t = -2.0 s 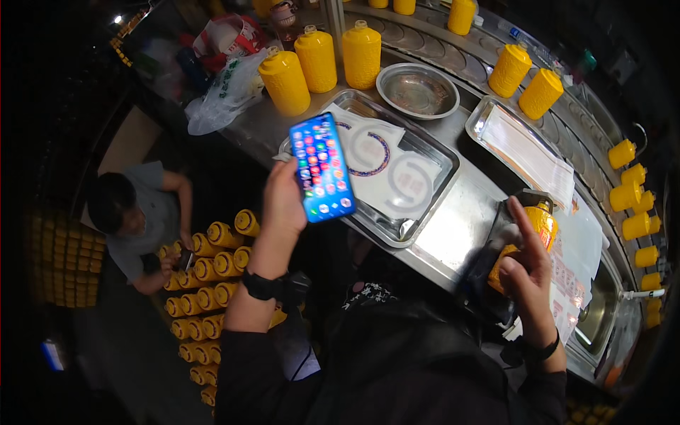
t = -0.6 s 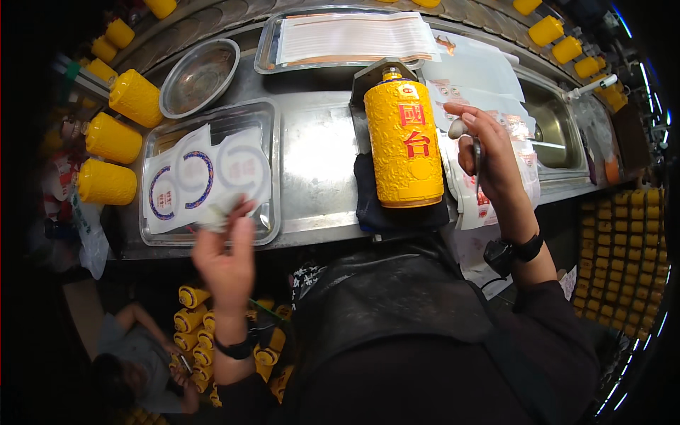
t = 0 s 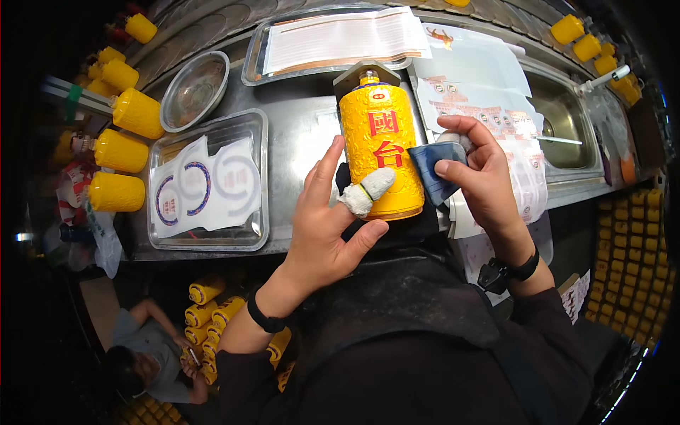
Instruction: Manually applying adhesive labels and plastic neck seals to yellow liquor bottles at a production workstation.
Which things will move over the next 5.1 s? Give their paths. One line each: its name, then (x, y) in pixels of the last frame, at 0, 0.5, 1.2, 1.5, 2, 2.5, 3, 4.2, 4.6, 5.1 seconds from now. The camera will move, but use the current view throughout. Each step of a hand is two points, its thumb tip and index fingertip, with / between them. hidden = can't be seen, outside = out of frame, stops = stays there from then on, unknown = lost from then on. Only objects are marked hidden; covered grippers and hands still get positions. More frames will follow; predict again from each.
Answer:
blue squeegee: (436, 170) (428, 159) (386, 205) (446, 145) (436, 142) (473, 115) (457, 102) (474, 96) (453, 189) (469, 243)
clear label with green round emblem: hidden hidden hidden hidden hidden hidden hidden (440, 72) (375, 133) (397, 194)
left hand: (383, 223)/(379, 177) (375, 134)/(375, 107) (327, 174)/(316, 139) (379, 171)/(359, 133) (371, 180)/(343, 131) (355, 180)/(320, 137) (331, 190)/(298, 150) (313, 188)/(287, 154) (366, 158)/(332, 99) (386, 202)/(377, 141)
right hand: (440, 166)/(442, 124) (429, 160)/(434, 127) (410, 219)/(399, 217) (440, 137)/(448, 120) (437, 134)/(449, 120) (452, 86)/(452, 87) (441, 83)/(438, 77) (445, 61)/(448, 65) (410, 119)/(406, 119) (436, 206)/(434, 198)

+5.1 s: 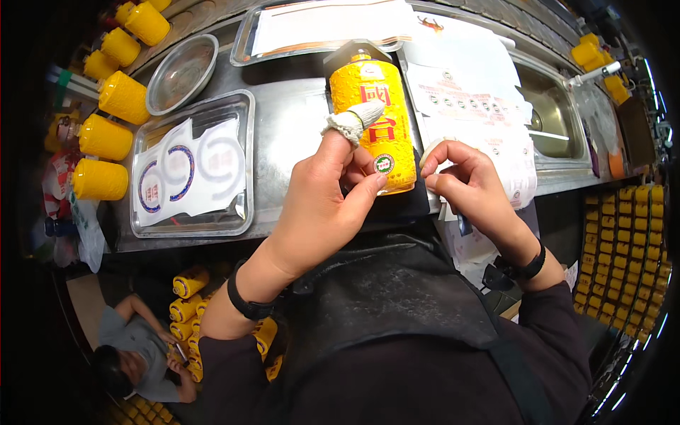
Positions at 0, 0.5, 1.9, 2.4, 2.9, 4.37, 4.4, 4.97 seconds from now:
left hand: (378, 177)/(369, 115) (359, 168)/(348, 111) (374, 180)/(341, 128) (375, 180)/(342, 128) (356, 174)/(334, 131) (361, 183)/(338, 134) stops
right hand: (429, 182)/(426, 175) (401, 170)/(414, 142) (402, 178)/(415, 140) (404, 178)/(417, 140) (409, 173)/(418, 138) (407, 176)/(416, 137) stops

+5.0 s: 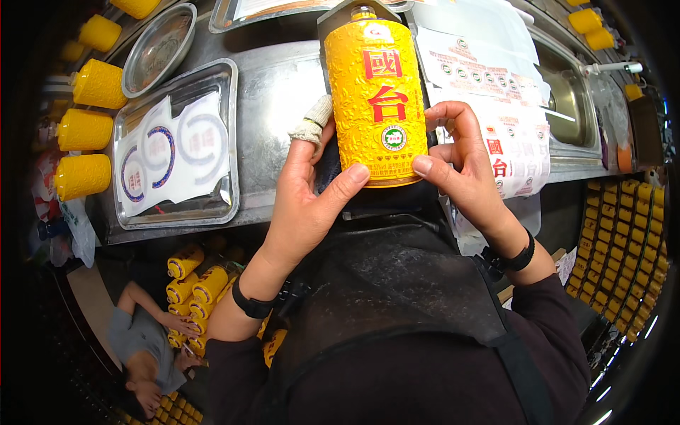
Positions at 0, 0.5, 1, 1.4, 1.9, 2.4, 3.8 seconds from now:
left hand: (364, 167)/(334, 107) (361, 166)/(333, 106) (366, 168)/(332, 106) (368, 168)/(333, 106) (341, 159)/(327, 107) (363, 167)/(335, 107) (362, 167)/(331, 107)
right hand: (414, 162)/(430, 113) (436, 151)/(431, 114) (422, 160)/(426, 115) (421, 163)/(428, 115) (433, 156)/(431, 112) (426, 160)/(430, 111) (420, 162)/(426, 114)

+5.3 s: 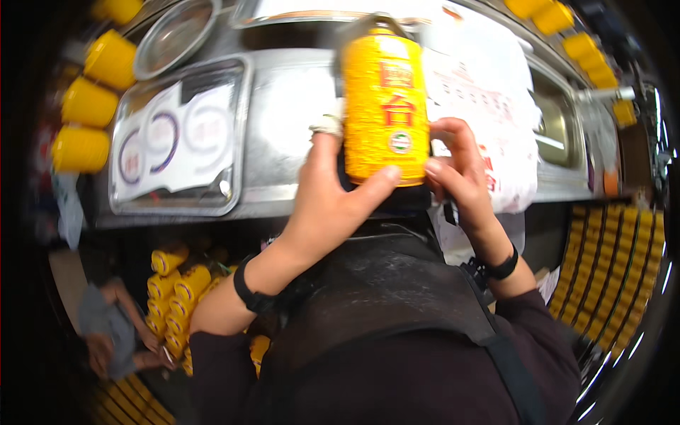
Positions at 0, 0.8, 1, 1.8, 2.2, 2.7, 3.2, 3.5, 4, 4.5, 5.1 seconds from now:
blue squeegee: (449, 210) (467, 177) (471, 169) (436, 145) (438, 157) (367, 214) (420, 173) (456, 176) (452, 177) (444, 208) (440, 215)
left hand: (393, 168)/(360, 118) (389, 171)/(351, 107) (395, 172)/(355, 115) (396, 174)/(356, 123) (395, 175)/(354, 118) (343, 179)/(347, 113) (370, 159)/(353, 113) (370, 162)/(353, 116) (383, 188)/(381, 143) (388, 199)/(381, 167) (389, 180)/(377, 155)
right hand: (431, 165)/(437, 126) (424, 162)/(429, 126) (468, 120)/(454, 118) (435, 144)/(433, 114) (439, 162)/(433, 144) (392, 229)/(373, 224) (412, 175)/(428, 151) (452, 166)/(463, 156) (453, 161)/(453, 150) (430, 162)/(428, 160) (416, 166)/(428, 157)

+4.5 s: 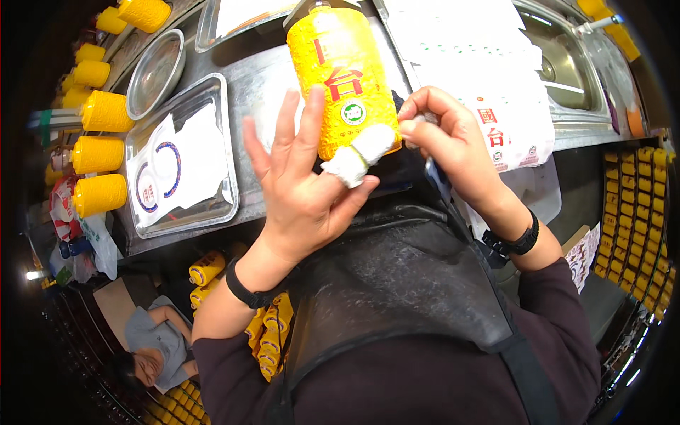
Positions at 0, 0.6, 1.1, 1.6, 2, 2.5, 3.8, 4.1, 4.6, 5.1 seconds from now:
yellow bottle with red characters: (343, 82) (340, 81) (342, 82) (341, 82) (341, 82) (341, 82) (389, 77) (325, 133) (282, 386) (353, 371)
blue squeegee: (437, 175) (431, 184) (435, 182) (413, 145) (422, 142) (373, 126) hidden hidden hidden hidden
clear label with green round emblem: (354, 117) (354, 117) (354, 117) (354, 117) (354, 117) hidden hidden (384, 165) hidden hidden
left hand: (368, 177)/(356, 145) (362, 157)/(348, 134) (358, 157)/(346, 132) (338, 189)/(331, 152) (358, 169)/(351, 131) (338, 180)/(329, 141) outside/(314, 1) (211, 101)/(222, 95) (282, 399)/(278, 401) (349, 378)/(355, 382)
right hand: (408, 128)/(408, 126) (392, 135)/(407, 123) (398, 133)/(408, 124) (413, 140)/(422, 107) (420, 135)/(429, 106) (412, 146)/(384, 140) (416, 137)/(420, 65) (399, 185)/(369, 82) (275, 253)/(249, 272) (301, 235)/(293, 224)

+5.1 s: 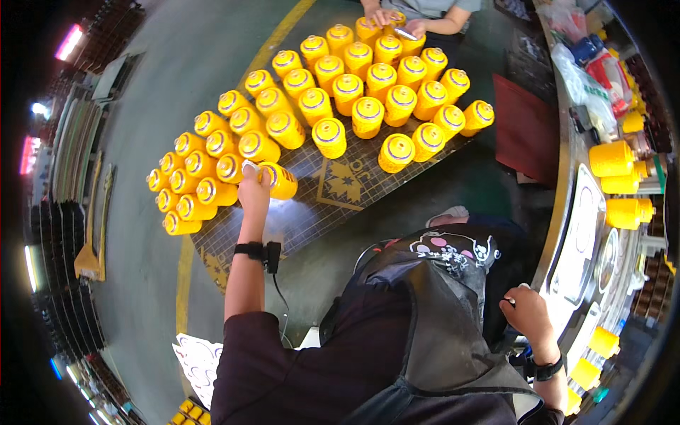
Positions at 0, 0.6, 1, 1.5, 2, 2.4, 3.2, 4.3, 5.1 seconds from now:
yellow bottle with red characters: (273, 181) (297, 157) (297, 157) (297, 157) (297, 159) (297, 155) hidden hidden hidden
plain yellow bottle: (611, 159) (611, 159) (611, 159) (611, 159) (611, 159) (611, 159) (611, 159) (571, 328) (556, 337)
left hand: (266, 170)/(255, 172) (293, 143)/(280, 141) (328, 130)/(315, 121) (330, 125)/(313, 116) (287, 149)/(274, 146) (285, 144)/(274, 138) (617, 157)/(613, 128) (592, 342)/(593, 337) (576, 240)/(588, 240)
right hand: (506, 305)/(511, 301) (510, 320)/(514, 312) (529, 319)/(535, 307) (528, 330)/(534, 319) (530, 331)/(536, 319) (528, 333)/(532, 323) (551, 361)/(556, 355) (547, 358)/(565, 354) (534, 374)/(550, 371)

